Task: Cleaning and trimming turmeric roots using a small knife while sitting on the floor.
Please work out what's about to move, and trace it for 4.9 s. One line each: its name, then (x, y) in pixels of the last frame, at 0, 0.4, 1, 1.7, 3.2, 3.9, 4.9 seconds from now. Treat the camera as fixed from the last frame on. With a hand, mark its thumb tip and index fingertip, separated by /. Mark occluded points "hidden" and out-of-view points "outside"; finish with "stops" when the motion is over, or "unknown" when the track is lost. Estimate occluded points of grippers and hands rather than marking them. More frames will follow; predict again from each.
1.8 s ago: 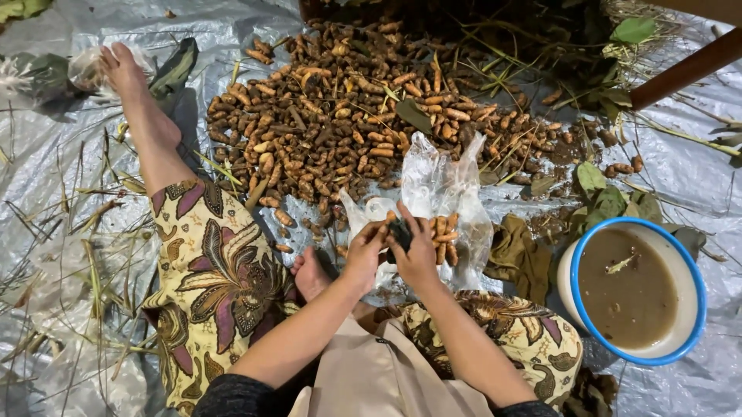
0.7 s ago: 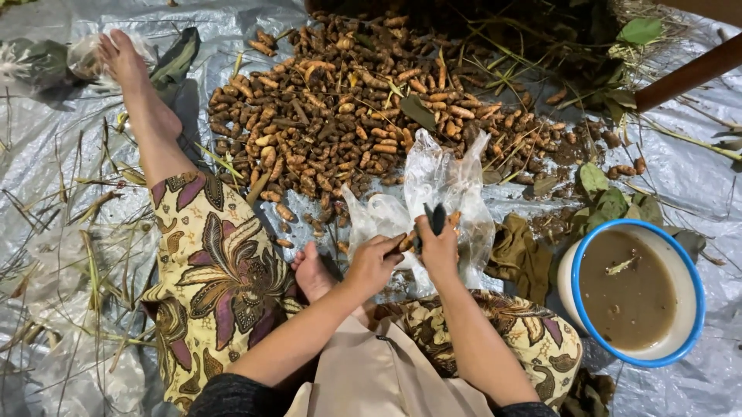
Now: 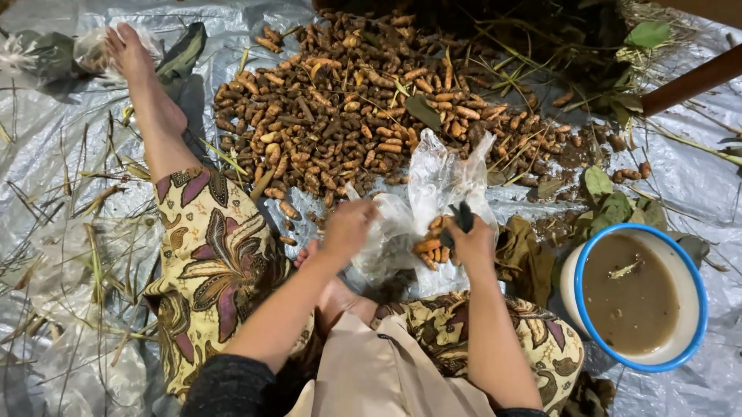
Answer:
dark green scouring pad: (459, 221) (468, 214) (465, 214) (444, 218) (425, 230) (428, 229) (452, 212)
turmeric root: hidden hidden hidden (306, 184) (394, 235) (411, 247) hidden
left hand: (373, 217)/(378, 210) (297, 167)/(292, 159) (280, 175)/(261, 165) (297, 183)/(299, 183) (384, 230)/(389, 237) (403, 244)/(401, 237) (327, 192)/(323, 183)
right hand: (443, 224)/(454, 228) (456, 214)/(463, 218) (450, 214)/(461, 212) (443, 212)/(443, 202) (432, 212)/(409, 215) (415, 232)/(422, 243) (445, 207)/(453, 205)

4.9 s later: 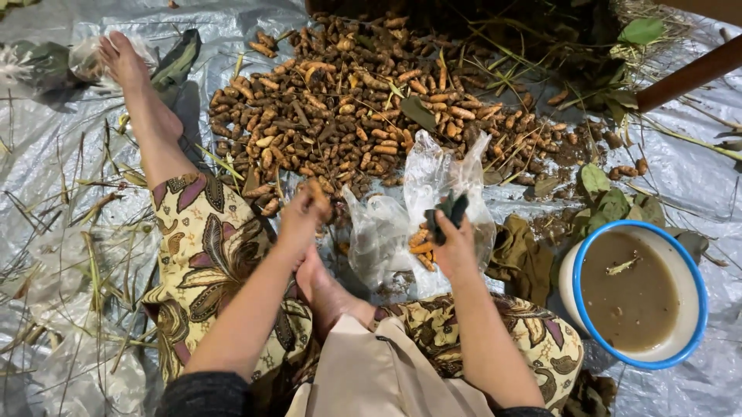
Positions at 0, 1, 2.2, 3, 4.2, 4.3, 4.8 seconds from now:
dark green scouring pad: (446, 215) (407, 228) (385, 244) (447, 230) (451, 218) (448, 216) (404, 231)
turmeric root: (318, 197) (391, 249) (366, 241) hidden hidden hidden hidden
left hand: (320, 197)/(316, 189) (394, 254)/(395, 245) (375, 238)/(381, 223) (312, 169)/(314, 167) (317, 203)/(316, 199) (333, 205)/(332, 207) (376, 244)/(386, 261)
right hand: (439, 211)/(448, 209) (393, 230)/(403, 226) (372, 245)/(381, 216) (436, 236)/(450, 235) (452, 214)/(446, 210) (448, 214)/(442, 208) (389, 231)/(397, 232)

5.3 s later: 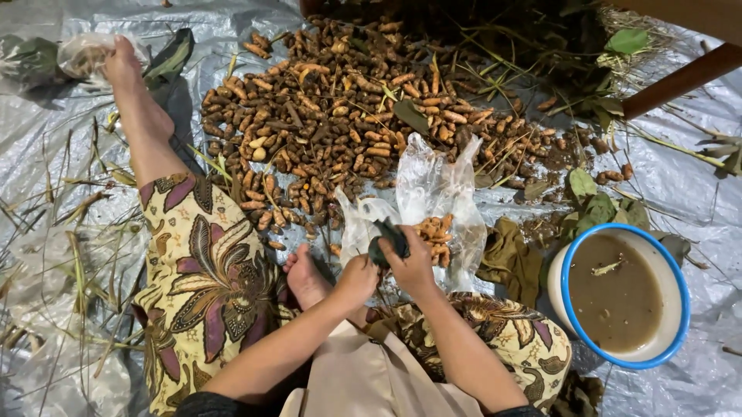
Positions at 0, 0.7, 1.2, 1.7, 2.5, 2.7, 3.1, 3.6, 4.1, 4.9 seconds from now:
dark green scouring pad: (387, 242) (385, 245) (418, 233) (418, 233) (438, 225) (445, 227) (381, 259) (369, 274) (404, 242) (423, 230)
turmeric root: hidden (368, 227) (398, 237) (394, 238) (419, 230) hidden hidden hidden hidden hidden
left hand: (373, 254)/(375, 281) (373, 238)/(377, 221) (393, 259)/(392, 229) (383, 247)/(390, 238) (376, 240)/(380, 224) (367, 230)/(372, 220) (367, 234)/(368, 221) (326, 211)/(345, 217) (168, 214)/(135, 211) (297, 189)/(280, 187)
right hand: (382, 241)/(388, 233) (369, 253)/(392, 209) (425, 216)/(420, 232) (416, 218)/(405, 218) (424, 220)/(436, 220) (437, 228)/(452, 219) (377, 260)/(376, 259) (362, 288)/(357, 265) (394, 245)/(395, 231) (429, 223)/(431, 216)

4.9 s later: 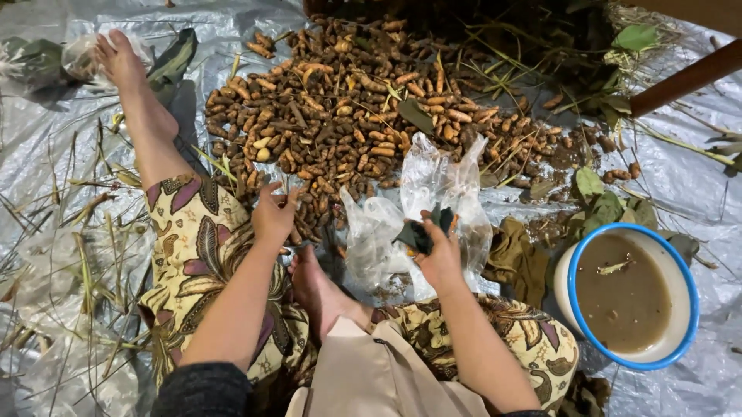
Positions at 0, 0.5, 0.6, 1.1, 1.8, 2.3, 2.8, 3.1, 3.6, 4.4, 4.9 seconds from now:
dark green scouring pad: (422, 231) (399, 240) (395, 246) (397, 242) (392, 251) (397, 245) (398, 237) (407, 232) (401, 238) (393, 245) (399, 239)
turmeric root: hidden (376, 242) (374, 248) (377, 245) (369, 232) (384, 242) (376, 239) (382, 243) (379, 257) (373, 248) (376, 247)
left hand: (295, 189)/(277, 187) (380, 241)/(386, 238) (378, 246)/(386, 245) (376, 244)/(385, 243) (363, 230)/(364, 221) (378, 240)/(385, 233) (375, 236)/(380, 238) (377, 240)/(381, 238) (380, 241)/(384, 254) (378, 254)/(381, 218) (370, 239)/(384, 240)
right hand: (428, 223)/(430, 216) (381, 241)/(394, 217) (382, 241)/(391, 231) (379, 244)/(396, 232) (372, 247)/(381, 239) (386, 237)/(393, 235) (371, 252)/(395, 223) (392, 232)/(403, 234) (387, 231)/(398, 240) (379, 244)/(390, 233) (382, 236)/(395, 239)

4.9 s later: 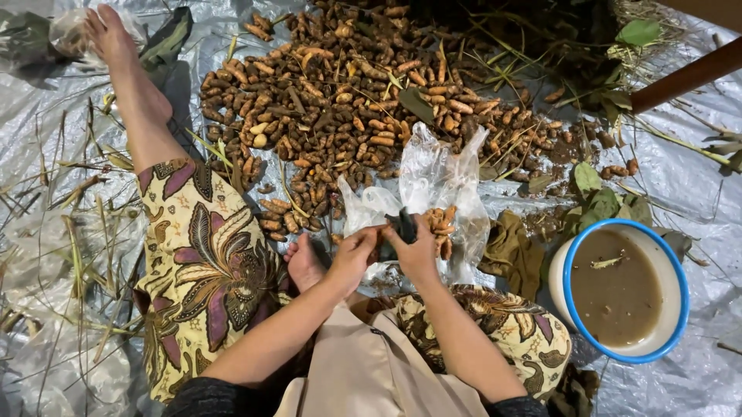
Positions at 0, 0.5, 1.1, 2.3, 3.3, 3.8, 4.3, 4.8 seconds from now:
dark green scouring pad: (400, 229) (398, 230) (418, 223) (458, 209) (467, 213) (416, 225) (415, 226) (425, 221)
turmeric root: hidden hidden hidden hidden (338, 178) (395, 221) (385, 228) (397, 229)
left hand: (371, 229)/(384, 230) (376, 235)/(385, 232) (383, 238)/(388, 240) (403, 149)/(414, 128) (347, 180)/(345, 165) (395, 224)/(400, 225) (390, 224)/(389, 213) (398, 236)/(399, 228)
right hand: (383, 227)/(396, 229) (382, 227)/(398, 227) (415, 209)/(414, 220) (448, 207)/(455, 208) (488, 200)/(462, 197) (401, 229)/(416, 214) (409, 213)/(395, 205) (419, 215)/(418, 226)

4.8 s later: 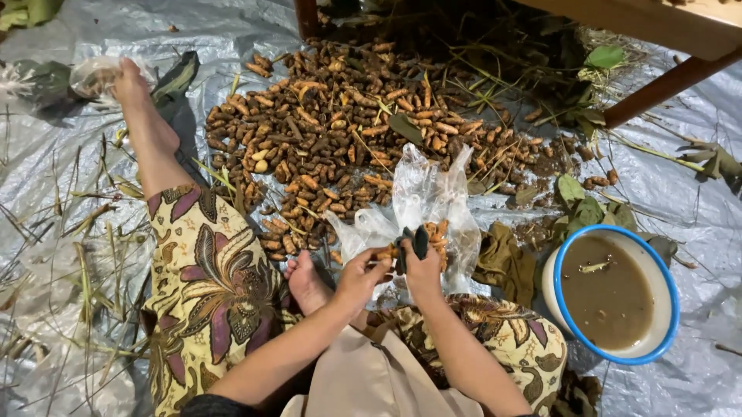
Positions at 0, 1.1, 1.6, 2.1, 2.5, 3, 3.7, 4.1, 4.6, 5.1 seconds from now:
dark green scouring pad: (413, 246) (414, 246) (387, 264) (403, 255) (411, 249) (414, 245) (403, 253) (392, 263) (399, 251) (400, 255)
turmeric root: (386, 254) (382, 266) (375, 256) (381, 254) (381, 263) (385, 269) (378, 270) (368, 252) (384, 271) (372, 265)
left hand: (387, 260)/(388, 253) (381, 254)/(383, 262) (365, 249)/(379, 264) (380, 261)/(383, 257) (381, 257)/(379, 267) (379, 258)/(389, 267) (378, 249)/(380, 283) (371, 244)/(377, 248) (387, 273)/(394, 273) (381, 258)/(382, 259)
right hand: (407, 239)/(407, 251) (398, 243)/(404, 245) (369, 264)/(384, 263) (389, 245)/(394, 246) (402, 241)/(405, 252) (406, 243)/(401, 242) (396, 242)/(399, 254) (382, 255)/(381, 248) (389, 247)/(395, 248) (387, 254)/(390, 252)

